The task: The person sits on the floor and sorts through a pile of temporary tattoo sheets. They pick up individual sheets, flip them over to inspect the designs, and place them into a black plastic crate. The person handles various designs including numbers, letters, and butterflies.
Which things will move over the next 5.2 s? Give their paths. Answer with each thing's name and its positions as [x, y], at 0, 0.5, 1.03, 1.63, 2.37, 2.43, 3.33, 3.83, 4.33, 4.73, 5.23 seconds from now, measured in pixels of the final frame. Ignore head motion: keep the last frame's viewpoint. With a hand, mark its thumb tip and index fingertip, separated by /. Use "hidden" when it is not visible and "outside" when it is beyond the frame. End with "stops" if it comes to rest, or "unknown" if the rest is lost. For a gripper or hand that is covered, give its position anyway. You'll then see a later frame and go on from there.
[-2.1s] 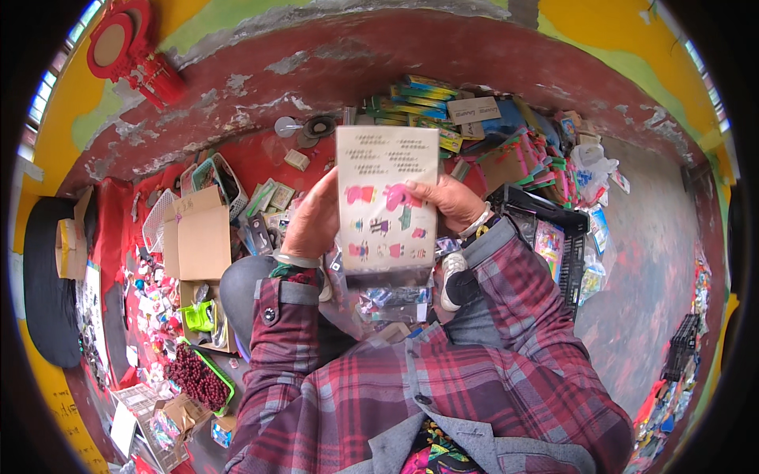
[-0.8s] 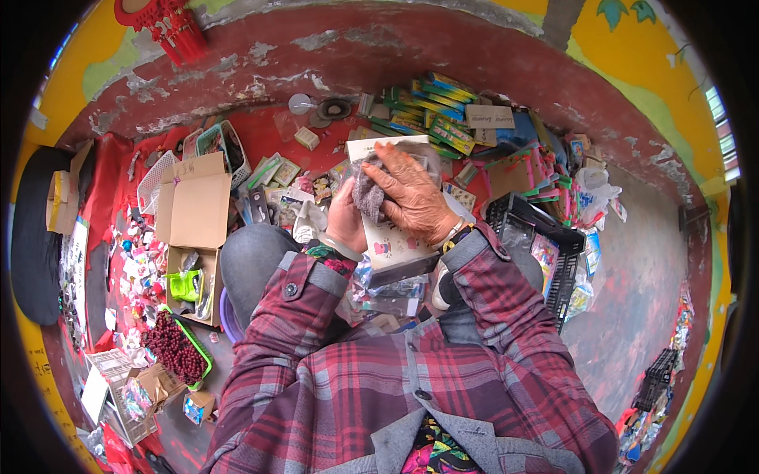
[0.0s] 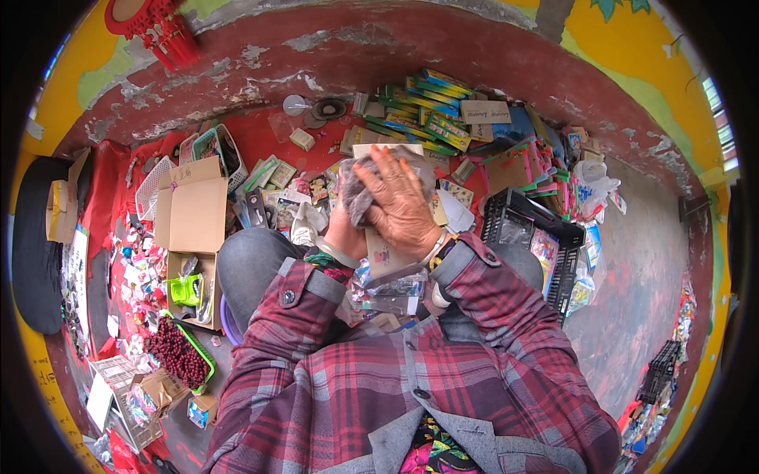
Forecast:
pink cartoon pig tattoo sheet: [389, 216] [380, 217] [377, 207] [371, 190] [357, 182] [351, 181] [371, 210] [361, 186] [382, 201] [383, 198] [387, 194]
grey-purple wiping cloth: [362, 192] [379, 169] [386, 164] [423, 168] [408, 190] [407, 189] [434, 175] [435, 166] [380, 178] [370, 197] [421, 158]
left hand: [344, 174]/[380, 163] [355, 174]/[387, 166] [340, 169]/[375, 157] [327, 163]/[354, 155] [310, 146]/[325, 138] [304, 144]/[317, 135] [329, 169]/[375, 160] [304, 159]/[349, 146] [341, 167]/[386, 155] [341, 176]/[374, 158] [343, 181]/[370, 173]
right hand: [367, 204]/[362, 163] [387, 183]/[382, 152] [390, 172]/[393, 138] [427, 148]/[407, 141] [401, 182]/[393, 169] [400, 189]/[392, 178] [426, 173]/[420, 163] [436, 166]/[429, 133] [391, 181]/[375, 148] [380, 200]/[359, 173] [430, 156]/[421, 128]

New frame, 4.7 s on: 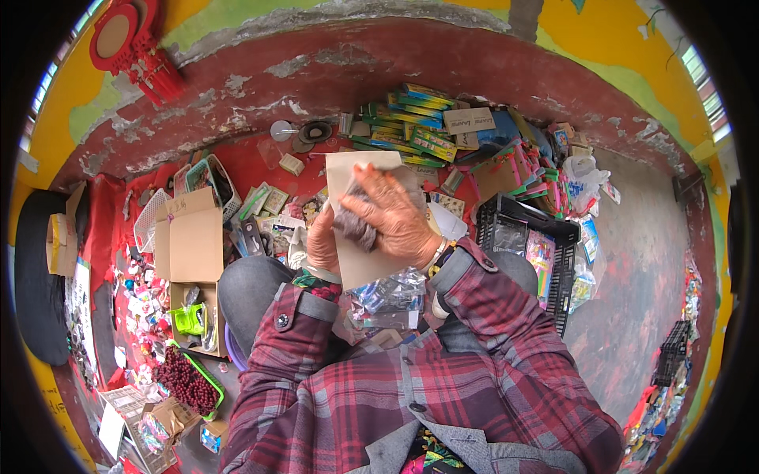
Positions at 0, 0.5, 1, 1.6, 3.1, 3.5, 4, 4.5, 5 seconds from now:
pink cartoon pig tattoo sheet: [370, 220] [374, 216] [326, 194] [336, 205] [370, 221] [364, 221] [381, 244] [361, 218] [364, 222]
grey-purple wiping cloth: [357, 220] [404, 177] [415, 215] [412, 229] [408, 173] [421, 168] [368, 204] [363, 234] [376, 210]
left hand: [327, 203]/[358, 182] [330, 206]/[356, 196] [288, 193]/[308, 175] [300, 198]/[313, 178] [351, 214]/[365, 185] [342, 215]/[354, 187] [374, 231]/[385, 202] [316, 185]/[352, 179] [331, 193]/[370, 183]
right hand: [367, 223]/[344, 198] [413, 175]/[401, 148] [403, 195]/[385, 189] [406, 224]/[389, 215] [418, 176]/[408, 150] [431, 166]/[422, 138] [381, 197]/[366, 171] [377, 226]/[363, 203] [392, 197]/[375, 167]

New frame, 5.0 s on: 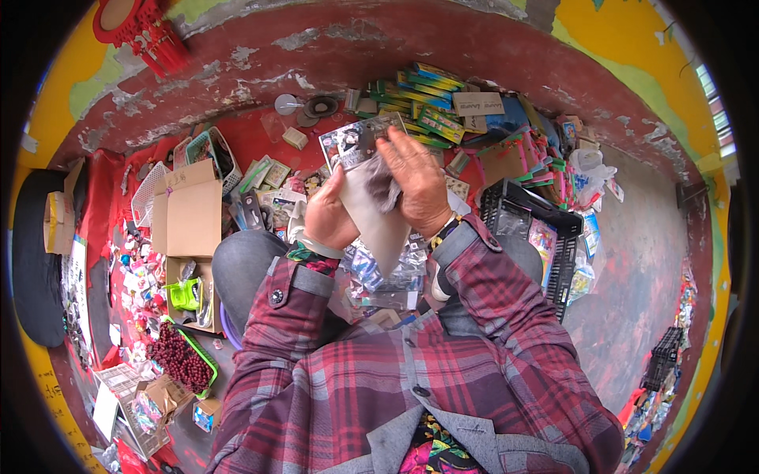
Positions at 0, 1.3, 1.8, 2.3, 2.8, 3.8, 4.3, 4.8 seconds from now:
pink cartoon pig tattoo sheet: [370, 196] [385, 141] [340, 142] [405, 185] [400, 179] [397, 137] [372, 178] [365, 169]
grey-purple wiping cloth: [383, 184] [434, 182] [415, 193] [373, 190] [448, 158] [459, 198] [457, 210] [457, 214]
left hand: [338, 164]/[379, 156] [288, 169]/[352, 145] [341, 168]/[340, 145] [394, 218]/[407, 193] [369, 207]/[375, 154] [389, 207]/[383, 154] [316, 158]/[337, 139] [325, 158]/[342, 142]
right hand: [401, 171]/[385, 139] [428, 146]/[417, 145] [408, 173]/[400, 178] [384, 190]/[368, 162] [457, 145]/[441, 135] [436, 156]/[425, 150] [429, 188]/[416, 180] [431, 192]/[418, 187]

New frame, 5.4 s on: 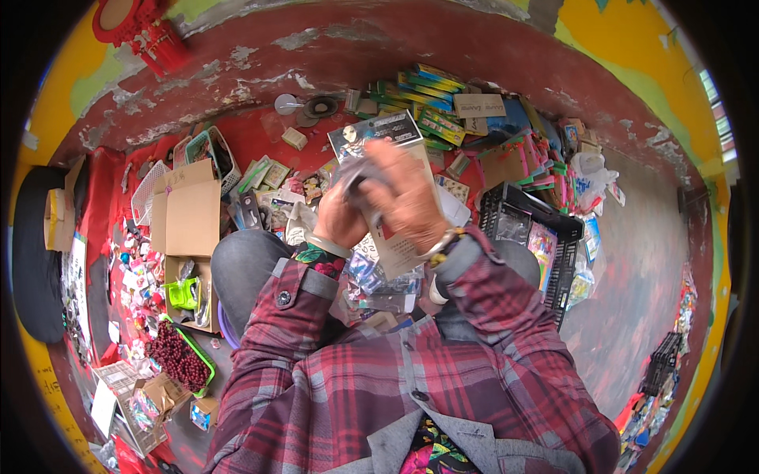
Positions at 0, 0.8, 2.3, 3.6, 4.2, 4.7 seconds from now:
pink cartoon pig tattoo sheet: [389, 196] [364, 178] [533, 321] [499, 333] [500, 330] [503, 325]
grey-purple wiping cloth: [358, 180] [470, 157] [517, 356] [485, 356] hidden hidden
left hand: [346, 168]/[371, 158] [300, 153]/[332, 137] [332, 167]/[349, 163] [330, 191]/[340, 191] [326, 197]/[336, 197] [321, 203]/[332, 203]
right hand: [381, 176]/[379, 144] [476, 133]/[466, 137] [534, 339]/[529, 336] [495, 340]/[495, 336] [478, 348]/[479, 339] [488, 323]/[497, 306]

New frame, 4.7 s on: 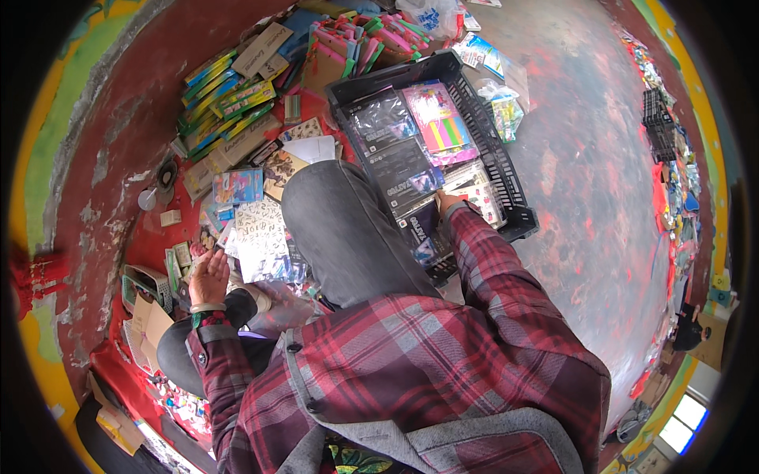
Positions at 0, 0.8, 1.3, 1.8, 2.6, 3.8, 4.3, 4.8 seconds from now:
grey-purple wiping cloth: hidden hidden hidden [456, 150] [211, 194] [213, 182] [240, 200] [212, 208]
black letters tattoo sheet: [262, 238] [262, 238] [262, 238] [262, 238] [279, 234] [172, 242] [201, 232] [162, 238]
left hand: [202, 260]/[210, 250] [206, 258]/[217, 249] [208, 255]/[219, 247] [216, 246]/[227, 240] [274, 264]/[275, 264] [149, 258]/[156, 249] [121, 274]/[128, 248] [122, 282]/[139, 226]
right hand: [442, 211]/[439, 188] [453, 209]/[448, 194] [450, 210]/[446, 204] [460, 131]/[450, 129] [205, 165]/[198, 166] [202, 163]/[192, 152] [219, 193]/[222, 190] [199, 190]/[195, 196]

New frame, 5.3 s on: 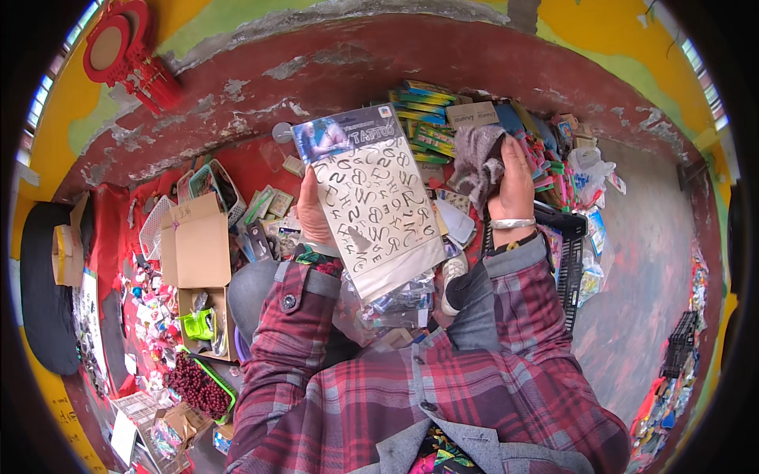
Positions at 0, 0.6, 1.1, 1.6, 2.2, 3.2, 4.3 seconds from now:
grey-purple wiping cloth: [477, 160] [382, 161] [376, 168] [380, 153] [367, 176] [367, 179] [424, 151]
black letters tattoo sheet: [369, 201] [390, 222] [393, 224] [387, 225] [360, 217] hidden hidden
left hand: [308, 168]/[351, 149] [343, 178]/[373, 167] [342, 181]/[381, 167] [336, 187]/[376, 173] [326, 183]/[360, 169] unknown
right hand: [503, 141]/[488, 131] [377, 177]/[365, 148] [383, 179]/[368, 151] [385, 164]/[379, 139] [372, 192]/[362, 165] [387, 183]/[373, 159] [435, 142]/[428, 137]

